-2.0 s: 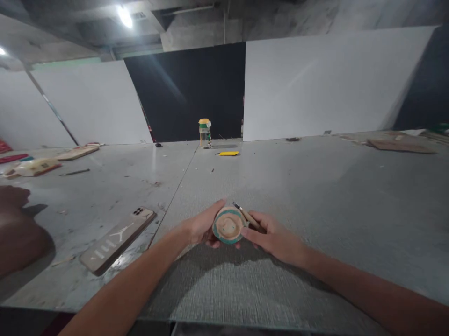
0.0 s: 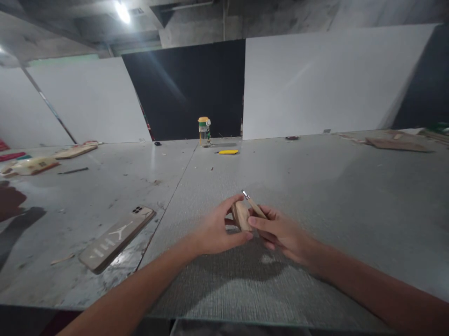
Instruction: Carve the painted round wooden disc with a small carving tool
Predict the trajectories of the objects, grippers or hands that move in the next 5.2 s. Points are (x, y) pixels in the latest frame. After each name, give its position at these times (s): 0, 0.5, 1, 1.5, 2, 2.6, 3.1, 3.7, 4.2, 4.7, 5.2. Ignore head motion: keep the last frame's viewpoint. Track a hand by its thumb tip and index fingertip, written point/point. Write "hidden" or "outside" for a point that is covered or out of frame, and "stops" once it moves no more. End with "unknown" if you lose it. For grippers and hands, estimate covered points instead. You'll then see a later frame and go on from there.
round wooden disc with teal rim: (242, 217) (241, 216) (234, 209) (227, 208) (228, 209) stops
small wooden-handled carving tool: (255, 206) (255, 211) (259, 210) (257, 221) (255, 227) (256, 230) stops
left hand: (253, 235)/(245, 196) (251, 233)/(249, 200) (238, 223)/(239, 195) (240, 232)/(228, 202) (240, 233)/(229, 203) (240, 233)/(229, 203) (240, 234)/(231, 204) stops
right hand: (245, 218)/(243, 220) (245, 222)/(239, 222) (255, 218)/(240, 215) (261, 229)/(248, 229) (255, 232)/(236, 212) (254, 235)/(235, 211) (255, 235)/(234, 214) stops

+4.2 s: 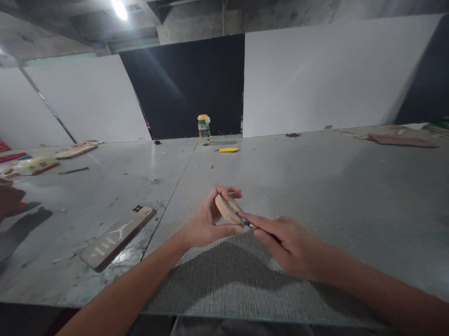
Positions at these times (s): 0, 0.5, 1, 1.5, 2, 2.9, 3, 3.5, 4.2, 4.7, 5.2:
right hand: (255, 233)/(234, 213) (257, 235)/(235, 212) (257, 234)/(235, 213) (256, 235)/(235, 213) (256, 234)/(235, 213) (255, 235)/(236, 208) (255, 234)/(236, 210) (255, 235)/(238, 206) (254, 232)/(237, 211) (259, 238)/(242, 219) (259, 243)/(254, 240)

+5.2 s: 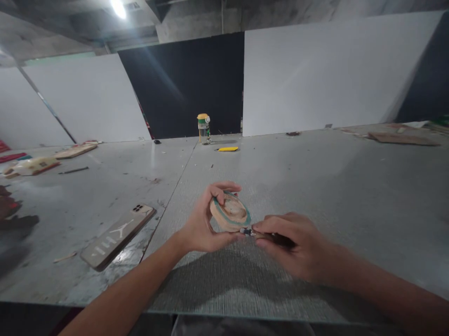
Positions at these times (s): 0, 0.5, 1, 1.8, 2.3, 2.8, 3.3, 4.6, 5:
round wooden disc with teal rim: (230, 212) (231, 213) (232, 213) (229, 209) (244, 214) (243, 210) (246, 207) (239, 216) (239, 218)
small wooden-handled carving tool: (261, 234) (261, 235) (262, 238) (262, 241) (266, 210) (263, 207) (267, 204) (266, 209) (266, 210)
left hand: (243, 241)/(227, 205) (244, 240)/(227, 206) (246, 243)/(228, 208) (242, 232)/(228, 206) (249, 246)/(252, 199) (236, 214)/(243, 197) (239, 214)/(245, 195) (249, 227)/(256, 203) (250, 228)/(257, 206)
right hand: (259, 241)/(255, 238) (259, 241)/(252, 238) (260, 243)/(256, 242) (261, 247)/(257, 242) (247, 220)/(248, 221) (250, 216)/(257, 217) (253, 218)/(254, 210) (252, 218)/(253, 215) (249, 217)/(251, 218)

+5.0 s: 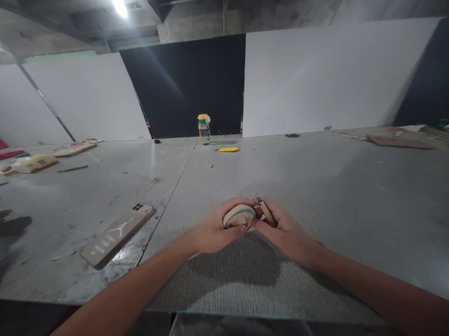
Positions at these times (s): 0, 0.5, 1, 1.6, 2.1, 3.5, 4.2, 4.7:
round wooden disc with teal rim: (239, 217) (239, 217) (240, 219) (242, 219) (240, 218) (225, 206) (227, 210) (226, 212)
small wooden-handled carving tool: (266, 210) (265, 210) (263, 209) (263, 211) (263, 211) (251, 217) (249, 222) (248, 225)
left hand: (250, 227)/(257, 206) (251, 226)/(256, 208) (250, 229)/(256, 211) (251, 230)/(257, 213) (249, 227)/(255, 210) (224, 191)/(235, 191) (230, 197)/(237, 199) (225, 194)/(235, 198)
right hand: (249, 217)/(250, 217) (248, 215)/(250, 218) (250, 218)/(251, 219) (254, 222)/(252, 221) (250, 219)/(251, 219) (250, 221)/(235, 209) (249, 224)/(240, 224) (248, 227)/(243, 230)

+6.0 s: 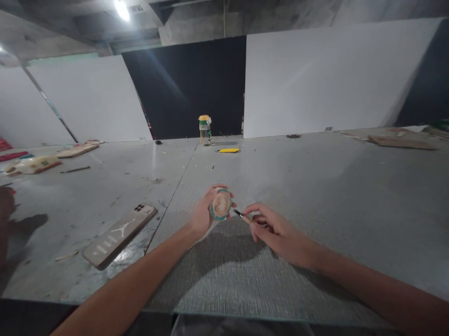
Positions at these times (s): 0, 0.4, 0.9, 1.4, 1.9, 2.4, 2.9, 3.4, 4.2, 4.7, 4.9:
round wooden disc with teal rim: (221, 204) (230, 207) (231, 209) (231, 209) (228, 212) (228, 210) stops
left hand: (219, 189)/(228, 190) (236, 208)/(243, 203) (229, 203)/(239, 200) (229, 202)/(241, 201) (223, 194)/(235, 198) (221, 193)/(234, 196) (221, 192)/(232, 194) (225, 192)/(234, 194) (221, 195)/(233, 190) (225, 194)/(239, 195) (228, 193)/(238, 191)
right hand: (250, 223)/(243, 218) (253, 229)/(243, 229) (251, 229)/(244, 231) (251, 227)/(245, 229) (250, 228)/(241, 226) (249, 229)/(242, 227) (247, 225)/(240, 224) (247, 227)/(240, 228) (249, 222)/(242, 221) stops

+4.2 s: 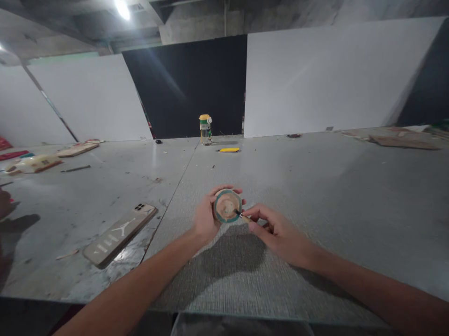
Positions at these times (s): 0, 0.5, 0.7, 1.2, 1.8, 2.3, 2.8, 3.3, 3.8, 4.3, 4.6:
left hand: (221, 195)/(233, 190) (225, 194)/(239, 195) (228, 193)/(238, 191) (232, 195)/(240, 192) (225, 195)/(240, 198) (223, 192)/(238, 193) (227, 194)/(237, 188) (225, 196)/(236, 190) (223, 192)/(237, 187) (228, 199)/(230, 191) (234, 197)/(239, 191)

